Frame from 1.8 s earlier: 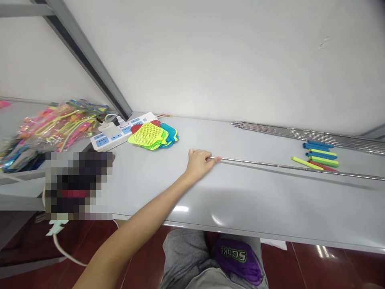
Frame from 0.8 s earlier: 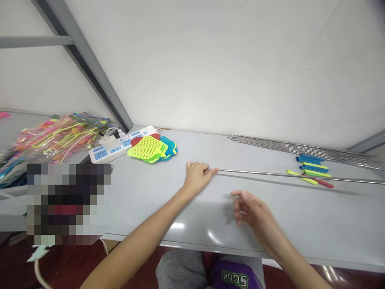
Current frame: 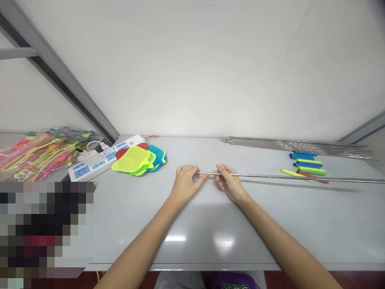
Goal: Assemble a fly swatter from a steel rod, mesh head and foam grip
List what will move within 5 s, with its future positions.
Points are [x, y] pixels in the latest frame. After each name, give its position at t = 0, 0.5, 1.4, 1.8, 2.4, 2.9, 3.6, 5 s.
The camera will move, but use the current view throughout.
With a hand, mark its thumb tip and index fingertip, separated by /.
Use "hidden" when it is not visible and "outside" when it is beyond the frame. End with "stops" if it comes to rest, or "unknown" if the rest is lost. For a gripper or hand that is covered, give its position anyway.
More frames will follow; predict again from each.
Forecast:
long steel rod: [284, 177] [281, 172] [288, 175] [286, 181] [287, 172] [283, 170] [285, 169] [270, 171]
left hand: [208, 175]/[200, 179] [206, 176]/[202, 181] [210, 176]/[209, 176] [196, 167]/[198, 167] [199, 170]/[196, 178] [199, 174]/[194, 183] [202, 176]/[198, 186] [203, 176]/[197, 186]

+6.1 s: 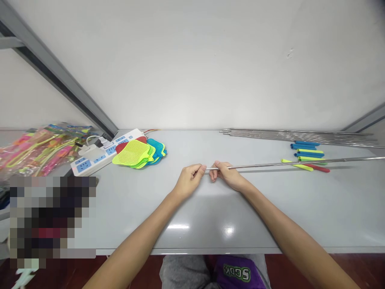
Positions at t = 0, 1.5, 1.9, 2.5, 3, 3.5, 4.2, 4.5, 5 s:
long steel rod: [284, 164] [284, 164] [283, 165] [284, 165] [287, 170] [281, 172] stops
left hand: [205, 168]/[200, 179] [205, 169]/[203, 179] [206, 170]/[206, 180] [209, 170]/[209, 180] [206, 167]/[205, 175] [202, 166]/[200, 175] [206, 170]/[201, 181] [207, 170]/[205, 181] [208, 170]/[209, 182]
right hand: [215, 162]/[216, 178] [216, 162]/[219, 178] [215, 163]/[218, 179] [214, 163]/[216, 180] [215, 162]/[213, 177] [216, 161]/[214, 175] [216, 164]/[213, 185] stops

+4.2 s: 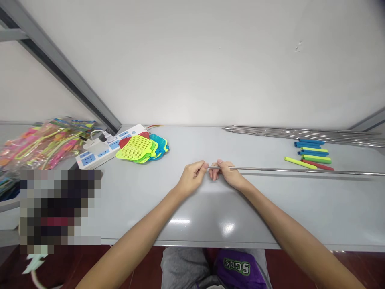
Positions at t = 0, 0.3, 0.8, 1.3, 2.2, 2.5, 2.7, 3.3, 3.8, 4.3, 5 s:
long steel rod: [286, 169] [286, 169] [286, 170] [283, 175] [284, 170] [285, 169] [285, 170] [286, 172] [284, 179] [284, 175] [285, 171]
left hand: [208, 165]/[202, 176] [208, 166]/[207, 177] [210, 166]/[211, 178] [204, 160]/[205, 171] [200, 158]/[201, 170] [204, 161]/[201, 171] [204, 162]/[201, 172] [209, 167]/[207, 178] [211, 167]/[212, 180] [212, 168]/[215, 182] [206, 162]/[199, 172]
right hand: [218, 160]/[215, 181] [217, 160]/[214, 181] [216, 161]/[213, 181] [216, 158]/[213, 178] [217, 158]/[215, 177] [216, 159]/[215, 177] [216, 158]/[214, 177] [216, 162]/[218, 182] [215, 164]/[216, 184] [214, 165]/[216, 185] [218, 158]/[222, 173]

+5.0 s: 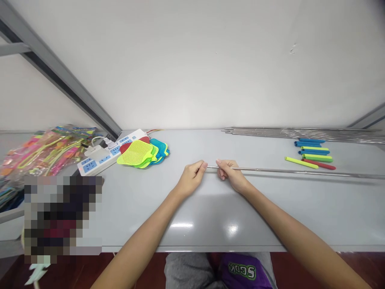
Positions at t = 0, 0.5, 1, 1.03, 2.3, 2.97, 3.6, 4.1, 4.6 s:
long steel rod: [286, 172] [293, 178] [297, 179] [297, 178] [289, 173] [291, 166] [295, 169] [287, 151] [278, 149]
left hand: [207, 165]/[201, 175] [201, 161]/[196, 171] [201, 161]/[197, 171] [201, 161]/[197, 171] [207, 166]/[203, 178] [207, 165]/[204, 175] [208, 167]/[208, 168] [199, 160]/[199, 161] [203, 164]/[202, 170]
right hand: [219, 161]/[223, 176] [219, 159]/[219, 176] [219, 159]/[217, 175] [219, 159]/[217, 175] [217, 163]/[221, 181] [218, 160]/[222, 178] [217, 159]/[220, 175] [238, 147]/[240, 161] [247, 145]/[247, 158]

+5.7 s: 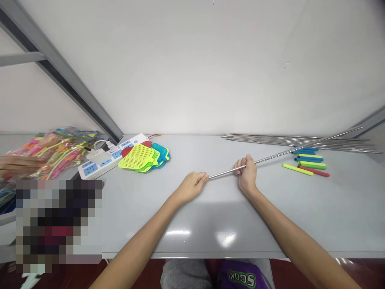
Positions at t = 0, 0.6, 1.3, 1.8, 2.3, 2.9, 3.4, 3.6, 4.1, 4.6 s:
long steel rod: [278, 155] [280, 155] [276, 156] [286, 152] [283, 169] [271, 166] [275, 162] [276, 163] [279, 161] [280, 161]
left hand: [209, 176]/[202, 187] [208, 176]/[200, 186] [207, 175]/[201, 186] [210, 174]/[212, 172] [213, 177]/[213, 176] [220, 171]/[210, 179] [225, 165]/[215, 173] [226, 165]/[215, 174] [225, 167]/[216, 175] [226, 166]/[218, 174]

